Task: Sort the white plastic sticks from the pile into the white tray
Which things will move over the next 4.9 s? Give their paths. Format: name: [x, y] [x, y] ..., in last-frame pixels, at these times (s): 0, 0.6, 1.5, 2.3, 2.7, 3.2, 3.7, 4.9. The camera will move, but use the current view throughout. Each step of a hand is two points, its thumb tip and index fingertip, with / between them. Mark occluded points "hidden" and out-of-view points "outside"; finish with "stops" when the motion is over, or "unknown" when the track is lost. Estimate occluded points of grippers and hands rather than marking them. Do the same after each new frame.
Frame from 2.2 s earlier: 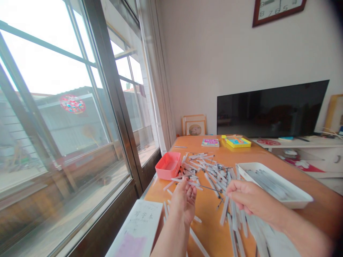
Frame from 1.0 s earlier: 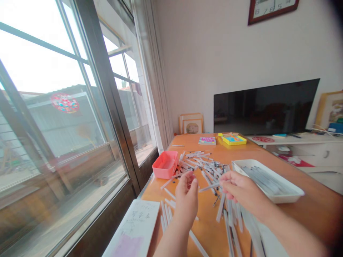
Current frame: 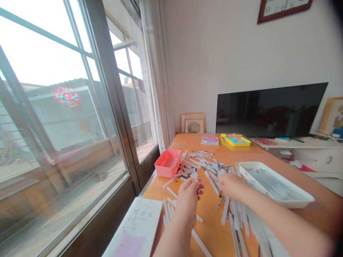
translucent white pen barrel: [195, 178] [199, 185] [215, 186] [215, 187] [216, 188] [219, 189] [218, 189] [183, 175]
left hand: [200, 183]/[202, 183] [201, 180]/[204, 182] [216, 189]/[221, 196] [219, 189]/[221, 196] [220, 190]/[223, 198] [221, 192]/[224, 201] [220, 191]/[222, 201] [184, 170]/[189, 177]
right hand: [225, 187]/[223, 189] [219, 182]/[218, 184] [223, 181]/[220, 182] [223, 183]/[220, 185] [222, 186]/[221, 189] [219, 182]/[228, 191] [217, 182]/[225, 190] [227, 191]/[223, 191]

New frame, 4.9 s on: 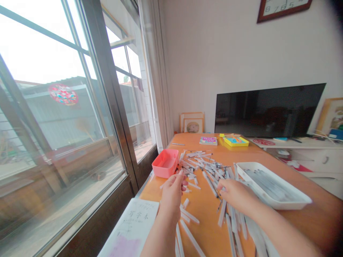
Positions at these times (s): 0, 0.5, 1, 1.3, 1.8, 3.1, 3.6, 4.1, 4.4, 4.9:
translucent white pen barrel: [180, 176] [175, 173] [175, 174] [176, 175] [194, 181] [210, 190] stops
left hand: [181, 172]/[186, 178] [176, 171]/[180, 178] [176, 172]/[180, 178] [178, 175]/[182, 179] [197, 181]/[201, 188] [212, 192]/[215, 201] [214, 196]/[214, 202] [211, 197]/[215, 201] stops
right hand: [225, 192]/[221, 191] [198, 177]/[196, 178] [186, 178]/[185, 180] [186, 178]/[186, 179] [207, 175]/[207, 179] [217, 186]/[215, 189] [218, 190]/[216, 191] [214, 187]/[220, 198] [215, 186]/[218, 196] [216, 182]/[220, 197]

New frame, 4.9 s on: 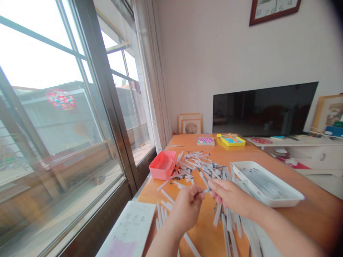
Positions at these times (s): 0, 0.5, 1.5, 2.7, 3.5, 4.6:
translucent white pen barrel: [206, 191] [206, 191] [206, 191] [168, 184] [185, 188] [195, 189]
left hand: [204, 196]/[209, 200] [204, 196]/[210, 199] [205, 197]/[209, 199] [165, 175]/[163, 177] [175, 176]/[173, 179] [185, 177]/[184, 181]
right hand: [210, 182]/[215, 197] [209, 183]/[216, 197] [208, 184]/[216, 195] [186, 204]/[183, 207] [198, 201]/[198, 203] [203, 196]/[202, 201]

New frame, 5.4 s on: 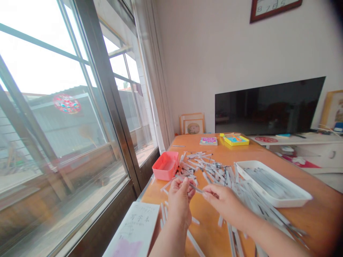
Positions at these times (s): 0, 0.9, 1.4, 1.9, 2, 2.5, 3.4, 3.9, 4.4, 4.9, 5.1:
translucent white pen barrel: hidden hidden hidden hidden hidden hidden [173, 178] [173, 180] [177, 179] [202, 189] [207, 191]
left hand: [188, 178]/[187, 184] [190, 178]/[187, 180] [186, 177]/[184, 179] [171, 175]/[168, 178] [169, 176]/[167, 178] [168, 177]/[167, 179] [180, 178]/[181, 184] [177, 179]/[179, 183] [182, 180]/[183, 183] [206, 190]/[207, 189] [212, 194]/[213, 193]

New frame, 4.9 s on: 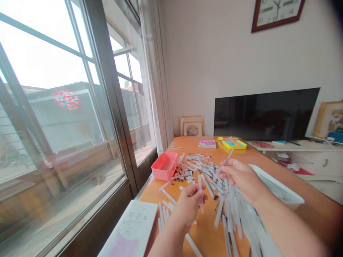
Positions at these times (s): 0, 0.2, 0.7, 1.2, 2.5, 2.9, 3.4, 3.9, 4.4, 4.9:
translucent white pen barrel: [200, 189] [206, 191] [208, 189] [209, 188] [203, 184] [208, 185] [208, 185] [208, 186] [209, 187] [210, 190]
thin pen refill: [226, 161] [223, 159] [218, 162] [213, 168] hidden hidden hidden hidden hidden hidden
left hand: [205, 190]/[206, 189] [211, 195]/[212, 194] [214, 196]/[214, 202] [214, 196]/[215, 198] [207, 192]/[208, 188] [208, 196]/[212, 198] [208, 197]/[212, 198] [209, 197]/[213, 197] [209, 198]/[213, 200] [212, 200]/[214, 204]
right hand: [222, 167]/[222, 166] [219, 166]/[218, 164] [216, 170]/[214, 167] [213, 176]/[210, 173] [215, 177]/[213, 178] [214, 177]/[211, 177] [213, 178]/[211, 178] [213, 179]/[210, 180] [214, 182]/[212, 181] [210, 180]/[219, 187]

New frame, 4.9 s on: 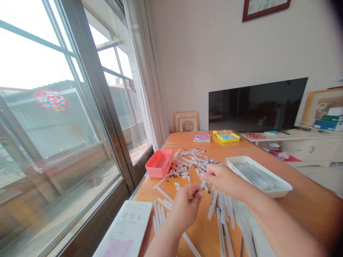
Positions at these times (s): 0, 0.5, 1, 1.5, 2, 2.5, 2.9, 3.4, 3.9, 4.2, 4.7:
translucent white pen barrel: [203, 186] [201, 184] [201, 184] [200, 182] [200, 182] [200, 181] [200, 183] [174, 173] [164, 179] stops
left hand: [205, 195]/[207, 198] [204, 193]/[206, 195] [204, 193]/[206, 194] [203, 192]/[206, 193] [204, 191]/[205, 195] [202, 187]/[205, 193] unknown
right hand: [202, 175]/[212, 182] [202, 172]/[209, 181] [202, 171]/[206, 179] [202, 169]/[204, 177] [202, 170]/[203, 178] [201, 168]/[207, 177] [199, 170]/[206, 178] [200, 171]/[201, 177] [188, 185]/[187, 188] [180, 189]/[179, 191] [191, 193]/[188, 192]

